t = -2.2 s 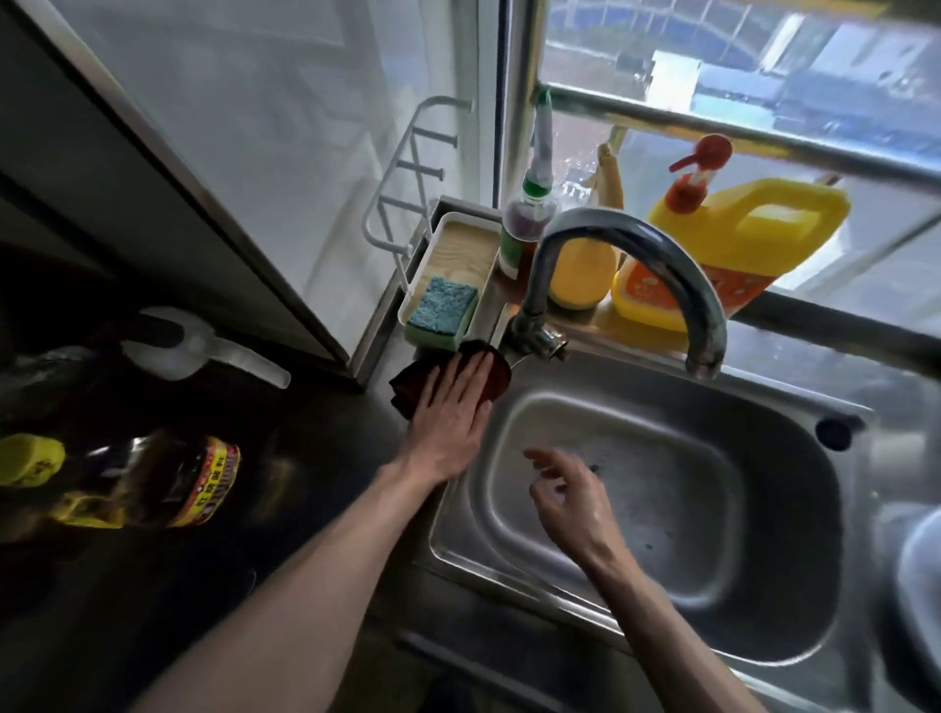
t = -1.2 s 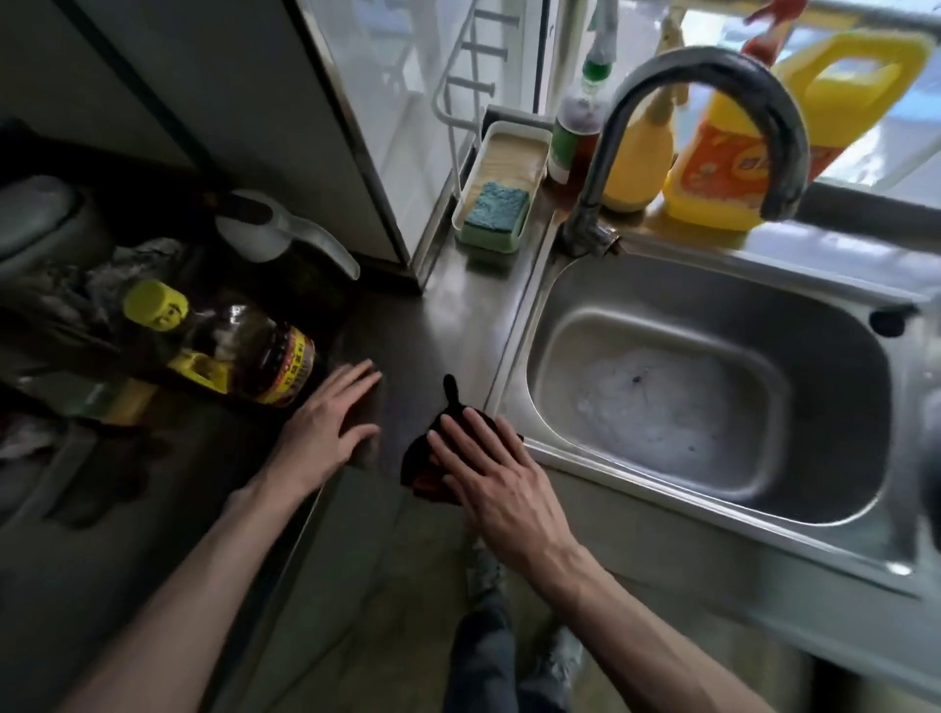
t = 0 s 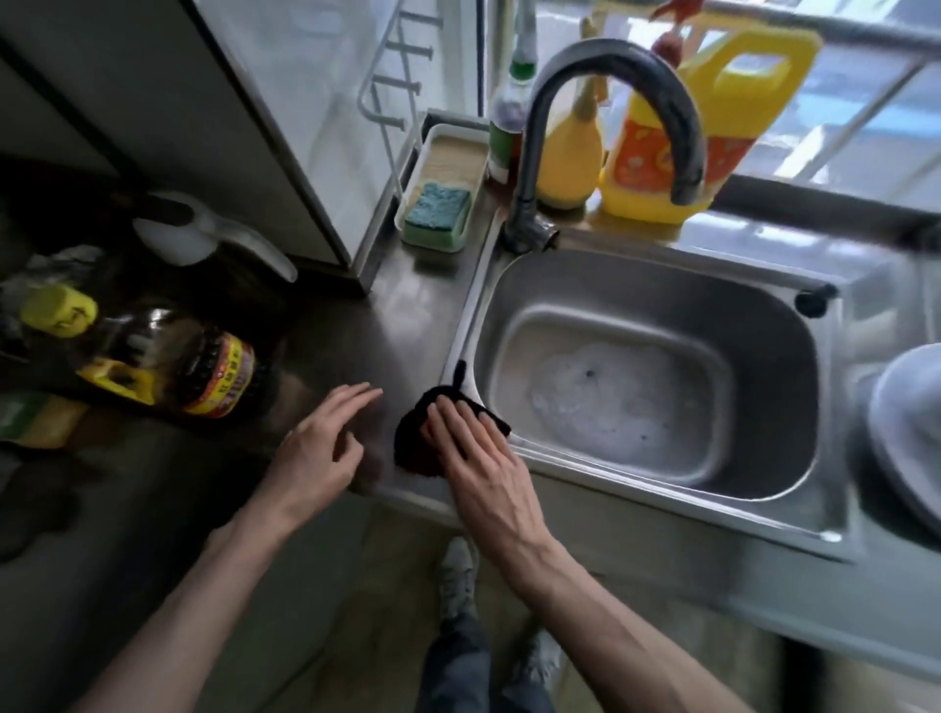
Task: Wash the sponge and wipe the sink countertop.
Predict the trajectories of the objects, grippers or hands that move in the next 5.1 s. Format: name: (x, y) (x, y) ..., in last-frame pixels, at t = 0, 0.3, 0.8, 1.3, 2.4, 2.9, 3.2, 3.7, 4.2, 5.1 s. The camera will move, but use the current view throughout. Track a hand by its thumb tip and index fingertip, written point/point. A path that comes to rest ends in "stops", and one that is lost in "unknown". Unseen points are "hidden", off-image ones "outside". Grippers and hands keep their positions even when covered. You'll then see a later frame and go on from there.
dark red and black cloth: (441, 429) (584, 482) (465, 414) (490, 262) (796, 512) (751, 509) (806, 492) (809, 325) (791, 417) (501, 325)
left hand: (348, 436)/(377, 385) (448, 412)/(450, 367) (426, 396)/(436, 359) (461, 416)/(439, 318) (651, 515)/(658, 495) (656, 505)/(667, 485) (673, 500)/(698, 494) (602, 416)/(633, 410) (591, 388)/(622, 379) (463, 317)/(489, 296)
right hand: (462, 461)/(445, 407) (606, 511)/(597, 460) (436, 436)/(455, 402) (482, 266)/(493, 271) (790, 534)/(784, 515) (742, 529)/(744, 499) (796, 517)/(806, 482) (830, 374)/(827, 312) (798, 439)/(793, 442) (499, 314)/(495, 314)

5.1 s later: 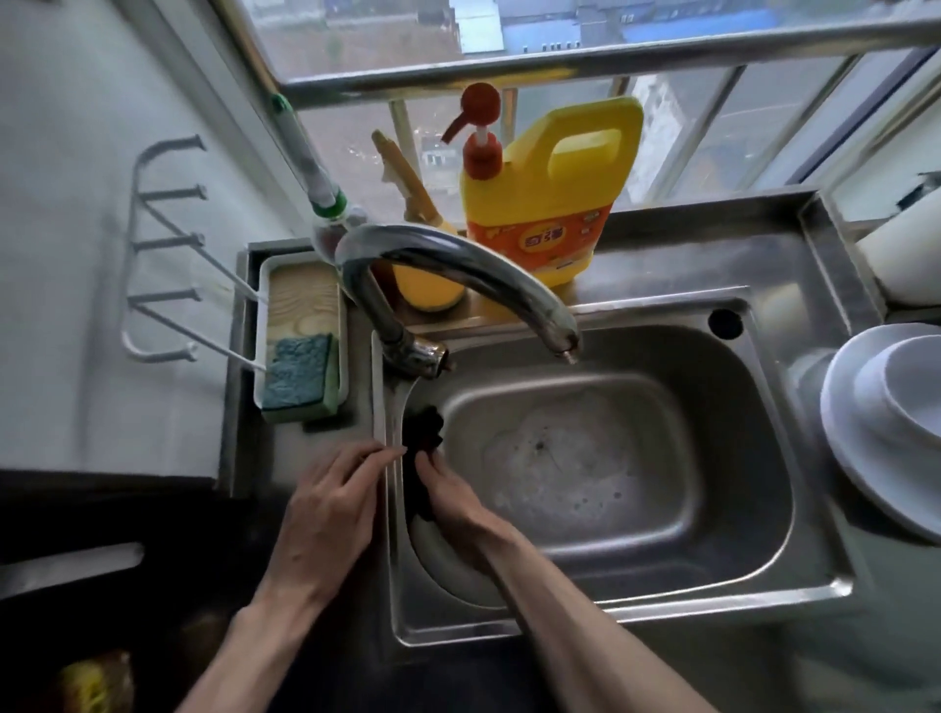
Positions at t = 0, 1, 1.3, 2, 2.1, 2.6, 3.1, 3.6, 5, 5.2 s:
dark red and black cloth: (422, 456) (729, 406) (848, 541) outside outside outside outside (883, 478) (901, 500) (904, 469)
stack of white plates with a bowl: (890, 426) (890, 426) (890, 426) (898, 428) (909, 431) (929, 425) (836, 401) (775, 341) (834, 356) (841, 358)
left hand: (372, 488)/(393, 451) (615, 431)/(661, 392) (832, 423)/(845, 386) (853, 442)/(873, 451) (875, 450)/(889, 460) (904, 453)/(927, 445) (814, 437)/(807, 416) (747, 390)/(734, 369) (795, 407)/(778, 383) (806, 413)/(782, 392)
right hand: (415, 451)/(412, 439) (702, 396)/(714, 403) (829, 552)/(836, 507) outside outside outside outside (877, 522)/(871, 460) (873, 540)/(864, 476) (873, 496)/(866, 448)

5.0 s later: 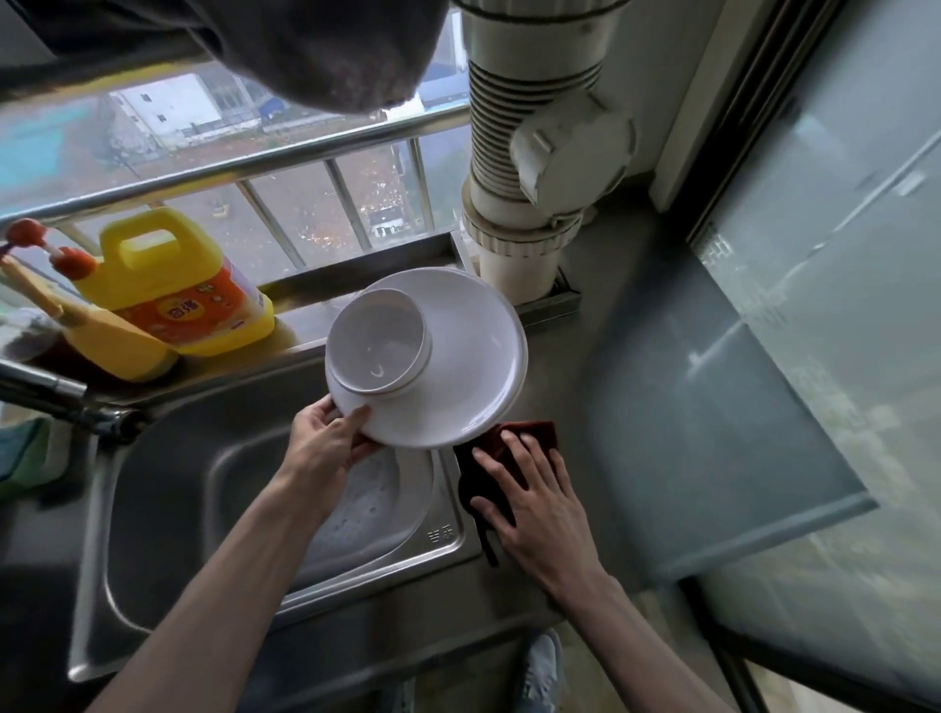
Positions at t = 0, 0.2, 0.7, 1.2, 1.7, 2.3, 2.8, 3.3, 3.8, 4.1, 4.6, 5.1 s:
dark red and black cloth: (504, 462) (515, 436) (654, 345) (657, 315) (745, 367) (772, 416) (746, 488) (491, 565) (171, 664) (233, 580) (491, 484) (386, 616)
stack of white plates with a bowl: (426, 357) (434, 358) (491, 392) (520, 394) (540, 400) (560, 390) (586, 384) stops
left hand: (369, 404)/(370, 387) (379, 407)/(380, 394) (437, 435)/(441, 418) (477, 431)/(475, 419) (486, 437)/(490, 432) (509, 444)/(498, 428) (538, 452)/(505, 418) (347, 512)/(351, 486) (146, 566)/(158, 541) (152, 583)/(163, 551) (324, 516)/(340, 490) (323, 512)/(345, 492)
right hand: (479, 499)/(481, 448) (486, 463)/(493, 425) (624, 359)/(636, 322) (631, 332)/(640, 296) (715, 381)/(728, 344) (739, 431)/(754, 390) (710, 503)/(732, 459) (464, 588)/(482, 542) (175, 660)/(174, 635) (226, 557)/(236, 553) (523, 532)/(485, 469) (382, 683)/(376, 621)

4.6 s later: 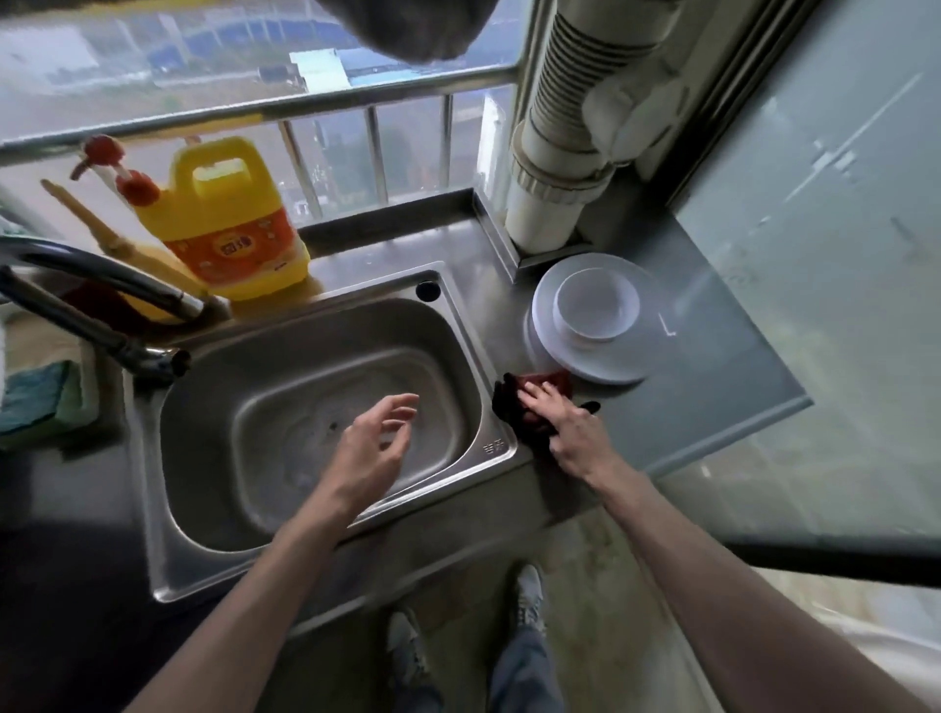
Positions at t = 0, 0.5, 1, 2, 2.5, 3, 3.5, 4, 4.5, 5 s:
dark red and black cloth: (532, 404) (463, 510) (194, 635) (76, 577) (98, 521) (403, 329) (466, 242) (452, 227) (329, 261) (250, 282)
large yellow detergent jug with red pump: (228, 228) (228, 228) (228, 228) (228, 228) (228, 228) (228, 228) (228, 228) (249, 234) (211, 193) (162, 172)
left hand: (406, 428)/(421, 404) (402, 427)/(422, 408) (133, 508)/(159, 476) (27, 584)/(52, 573) (68, 520)/(89, 507) (281, 348)/(285, 318) (254, 135)/(193, 155) (211, 125)/(228, 144) (160, 81)/(165, 98) (105, 63)/(107, 71)
right hand: (564, 439)/(524, 393) (468, 561)/(455, 516) (197, 640)/(181, 624) (113, 546)/(93, 549) (92, 516)/(112, 499) (400, 292)/(407, 310) (461, 268)/(472, 244) (441, 245)/(439, 221) (332, 286)/(300, 255) (240, 312)/(216, 295)

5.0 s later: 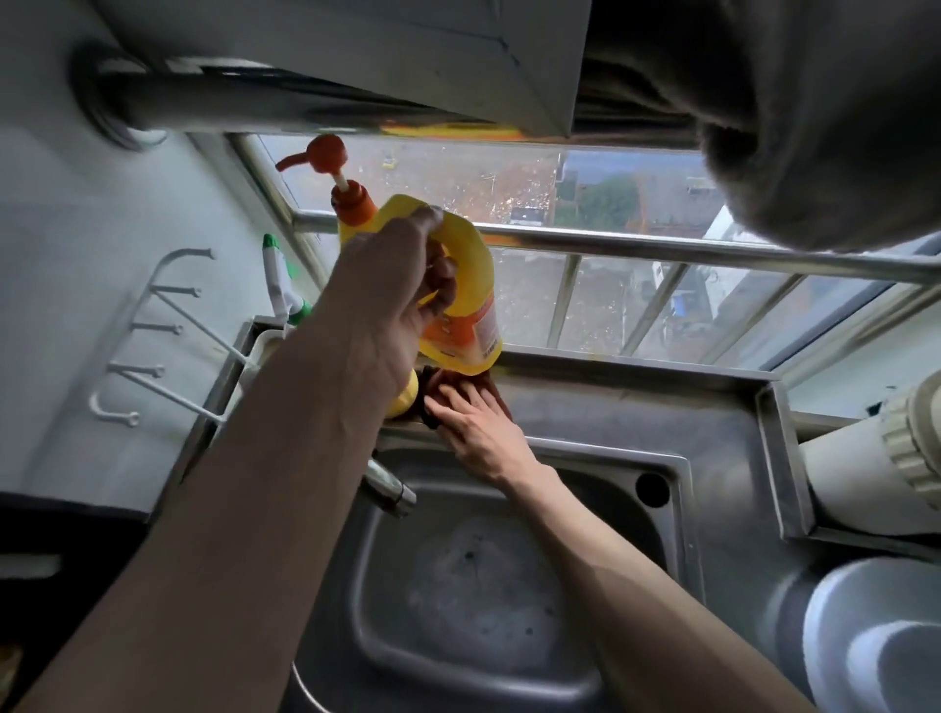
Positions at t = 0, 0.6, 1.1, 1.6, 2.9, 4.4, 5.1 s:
dark red and black cloth: (462, 394) (624, 419) (635, 421) (666, 422) (692, 419) (214, 597) (215, 608)
large yellow detergent jug with red pump: (437, 287) (488, 362) (468, 355) (469, 355) (475, 350) stops
left hand: (442, 216)/(439, 221) (532, 313)/(530, 331) (501, 289)/(513, 321) (513, 288)/(522, 322) (478, 419)/(453, 380) (175, 639)/(129, 592) (260, 459)/(220, 428)
right hand: (439, 424)/(426, 393) (614, 450)/(599, 421) (627, 454)/(612, 426) (655, 451)/(642, 421) (663, 445)/(657, 414) (249, 591)/(248, 560) (488, 308)/(502, 235)

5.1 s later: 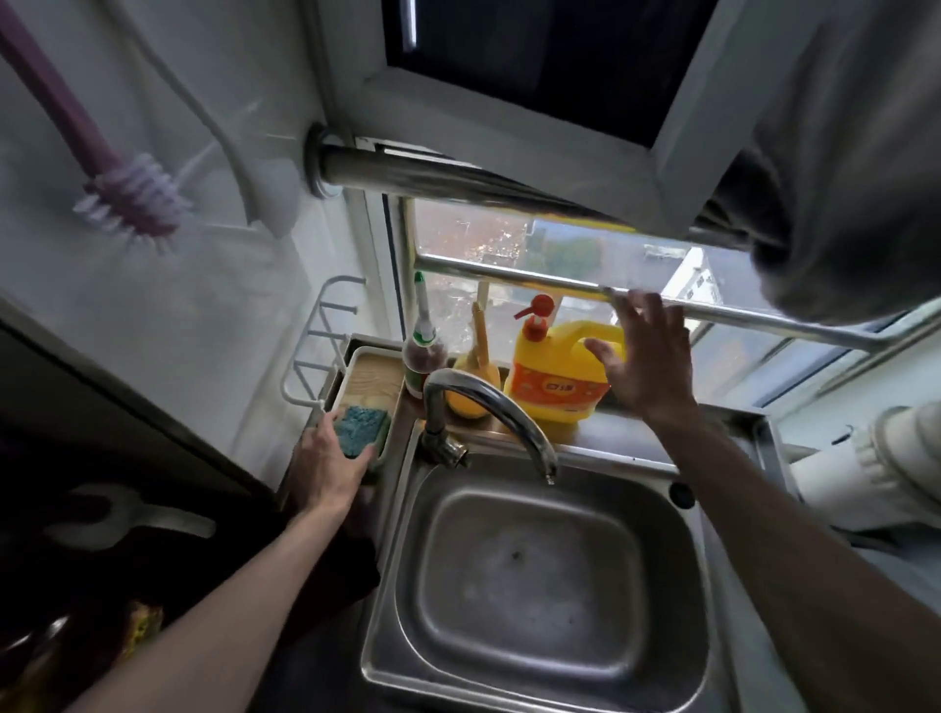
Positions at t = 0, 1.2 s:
left hand: (373, 452)/(339, 424) (316, 599)/(332, 532)
right hand: (594, 342)/(610, 293) (599, 430)/(601, 412)

